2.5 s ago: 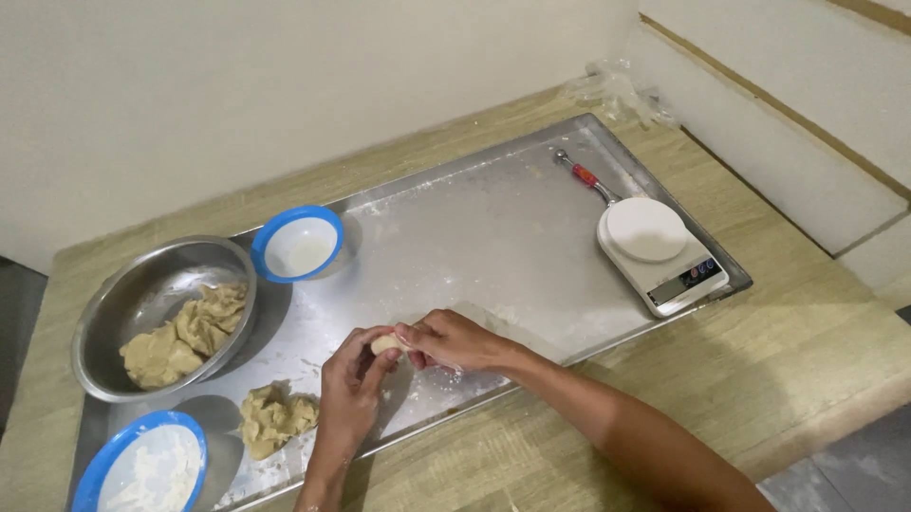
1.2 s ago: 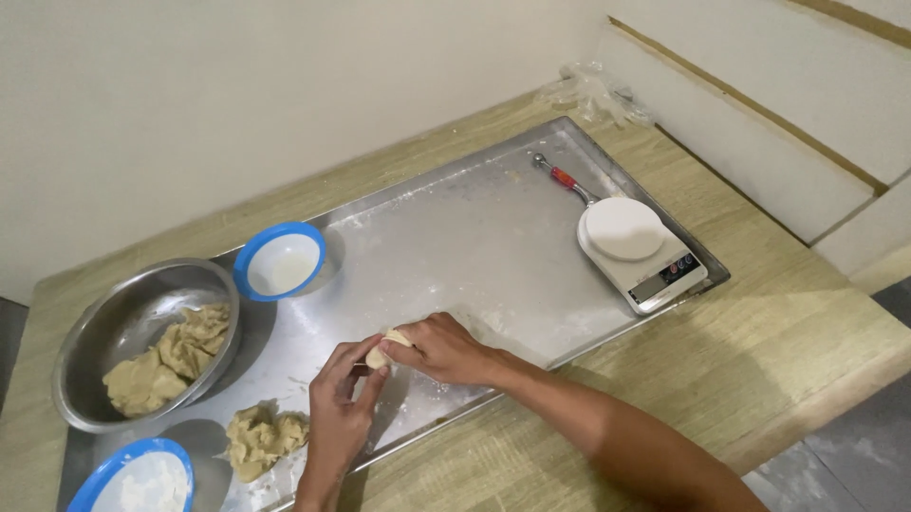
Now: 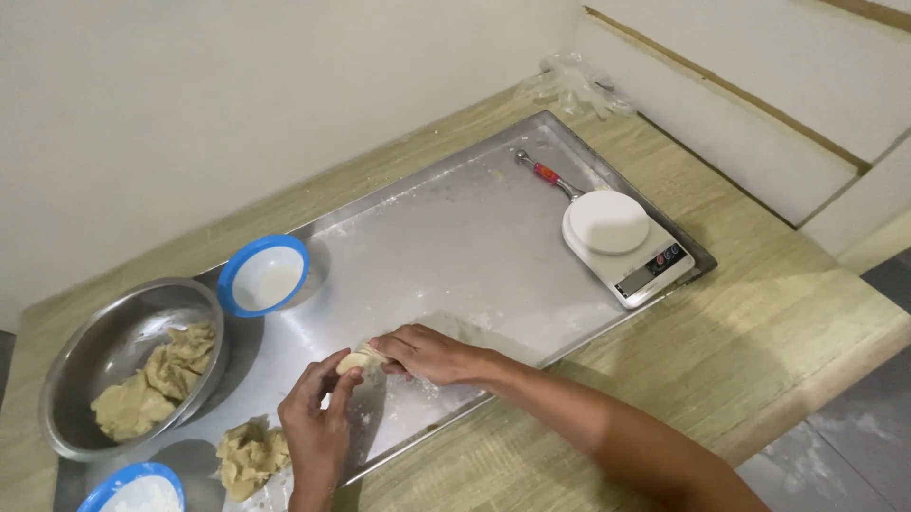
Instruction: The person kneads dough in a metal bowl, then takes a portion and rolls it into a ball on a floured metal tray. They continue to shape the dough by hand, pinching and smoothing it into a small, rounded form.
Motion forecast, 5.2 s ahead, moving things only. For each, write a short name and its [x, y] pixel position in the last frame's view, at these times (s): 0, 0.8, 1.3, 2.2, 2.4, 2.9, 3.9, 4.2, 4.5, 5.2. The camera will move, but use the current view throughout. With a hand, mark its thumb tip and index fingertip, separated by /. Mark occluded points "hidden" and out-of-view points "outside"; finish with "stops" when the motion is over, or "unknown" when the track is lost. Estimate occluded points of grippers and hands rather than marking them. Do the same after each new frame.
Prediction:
small piece of dough: [357, 361] [378, 364] [377, 378] [403, 314] [412, 321] [417, 324] [405, 326] [402, 325] stops
left hand: [354, 372]/[349, 353] [383, 384]/[371, 346] [376, 382]/[372, 376] [390, 328]/[394, 310] [394, 331]/[408, 322] [412, 338]/[409, 316] [402, 335]/[403, 319] [398, 333]/[397, 317] [398, 332]/[400, 321] [387, 330]/[391, 307]
right hand: [372, 342]/[396, 373] [361, 370]/[369, 376] [365, 360]/[388, 392] [390, 329]/[391, 336] [399, 329]/[385, 324] [434, 278]/[402, 320] [417, 324]/[410, 316] stops

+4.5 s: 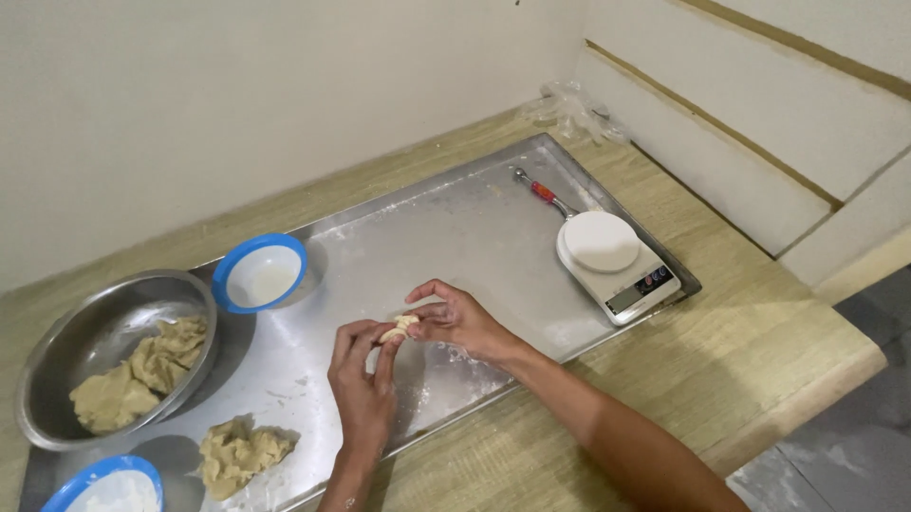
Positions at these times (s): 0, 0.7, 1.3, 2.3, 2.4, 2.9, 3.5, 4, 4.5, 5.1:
small piece of dough: [400, 327] [396, 323] [410, 325] [395, 341] [399, 339] [399, 336] [406, 344] [414, 332] stops
left hand: [394, 335]/[396, 325] [384, 332]/[388, 310] [412, 344]/[396, 312] [400, 337]/[406, 330] [393, 335]/[397, 329] [408, 343]/[401, 317] [408, 349]/[408, 330] [404, 339]/[408, 314] [414, 347]/[402, 306] [415, 352]/[411, 326]
right hand: [411, 330]/[410, 312] [409, 327]/[410, 317] [418, 314]/[405, 311] [405, 335]/[416, 340] [404, 343]/[410, 343] [407, 329]/[409, 340] [406, 323]/[439, 360] [417, 314]/[432, 336] [409, 334]/[430, 352] [402, 352]/[428, 370]

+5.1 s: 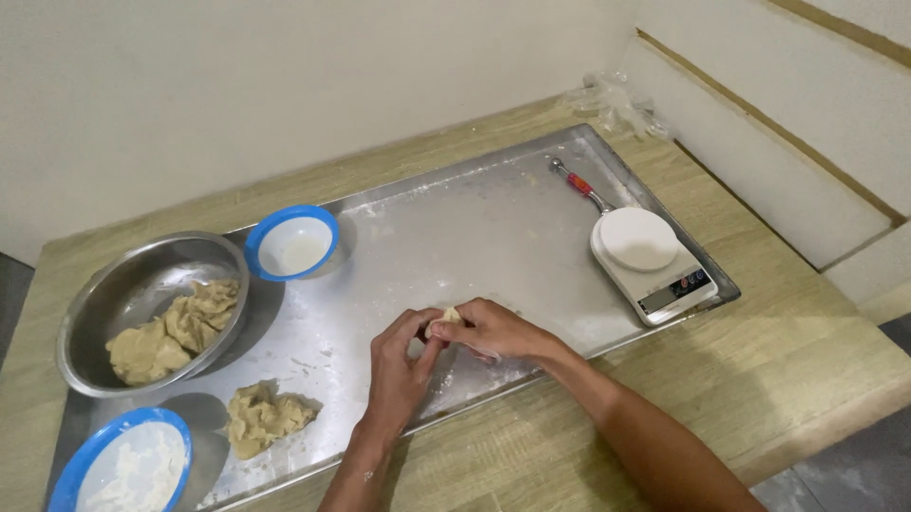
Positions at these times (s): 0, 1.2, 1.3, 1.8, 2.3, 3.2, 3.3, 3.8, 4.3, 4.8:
small piece of dough: [447, 319] [440, 316] [439, 317] [427, 325] [439, 321] [433, 336] [433, 335] [440, 322] stops
left hand: [444, 333]/[442, 307] [441, 327]/[443, 283] [441, 325]/[447, 288] [435, 324]/[445, 298] [437, 331]/[436, 294] [431, 329]/[438, 314] [426, 330]/[440, 311] [440, 337]/[444, 295] [441, 331]/[436, 291] [437, 332]/[441, 306]
right hand: [431, 332]/[456, 352] [438, 319]/[421, 327] [439, 317]/[444, 337] [439, 329]/[420, 328] [441, 299]/[420, 314] [444, 341]/[423, 343] [438, 337]/[417, 340] [450, 287]/[450, 335] [437, 296]/[446, 324] [451, 292]/[450, 338]

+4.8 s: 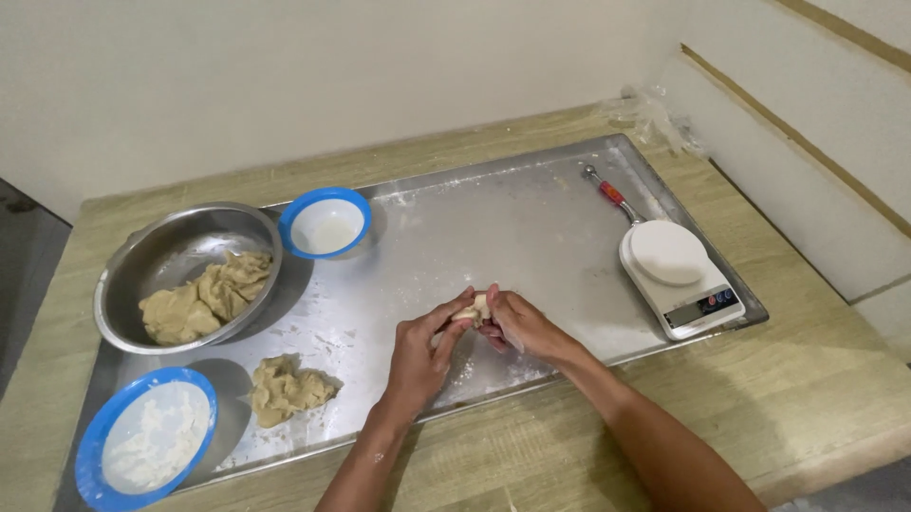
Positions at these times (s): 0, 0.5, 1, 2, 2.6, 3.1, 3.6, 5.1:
small piece of dough: [475, 309] [467, 329] [466, 318] [460, 307] [437, 318] [428, 322] [446, 334] [448, 325]
left hand: [469, 321]/[475, 296] [485, 354]/[475, 283] [472, 331]/[481, 307] [456, 311]/[458, 290] [435, 332]/[429, 305] [422, 326]/[419, 305] [429, 331]/[438, 314] [442, 341]/[444, 322]
right hand: [486, 283]/[480, 328] [459, 341]/[473, 356] [464, 317]/[464, 343] [464, 302]/[471, 330] [450, 324]/[434, 310] [446, 323]/[429, 319] [448, 325]/[447, 351] [454, 320]/[451, 313]

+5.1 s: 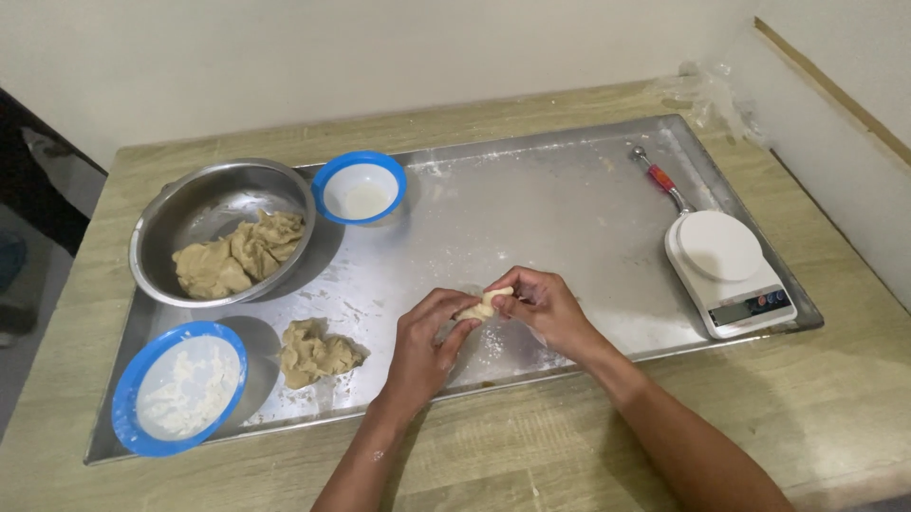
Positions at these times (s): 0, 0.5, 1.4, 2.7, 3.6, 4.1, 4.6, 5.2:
left hand: [479, 320]/[483, 301] [482, 319]/[474, 292] [473, 308]/[470, 340] [482, 325]/[473, 292] [492, 327]/[483, 302] [486, 330]/[484, 294] [476, 312]/[482, 307] [461, 307]/[482, 298]
right hand: [491, 299]/[487, 291] [478, 313]/[473, 300] [498, 283]/[498, 316] [490, 300]/[482, 292] [486, 301]/[494, 324] [513, 273]/[489, 324] [488, 291]/[513, 326] [479, 309]/[472, 311]

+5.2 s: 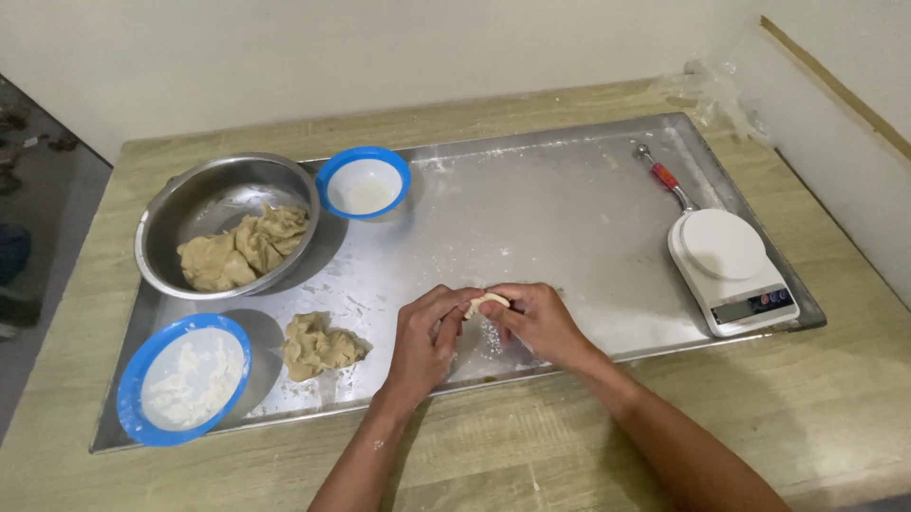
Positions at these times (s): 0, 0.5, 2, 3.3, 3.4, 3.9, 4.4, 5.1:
left hand: [462, 303]/[483, 294] [478, 314]/[489, 290] [474, 311]/[466, 280] [486, 326]/[491, 312] [485, 327]/[490, 317] [470, 306]/[481, 292] [483, 315]/[489, 278] [483, 315]/[483, 271]
right hand: [481, 305]/[474, 307] [489, 278]/[507, 322] [492, 297]/[487, 274] [485, 294]/[493, 348] [485, 298]/[495, 343] [482, 294]/[489, 329] [491, 298]/[493, 327] [489, 292]/[482, 302]

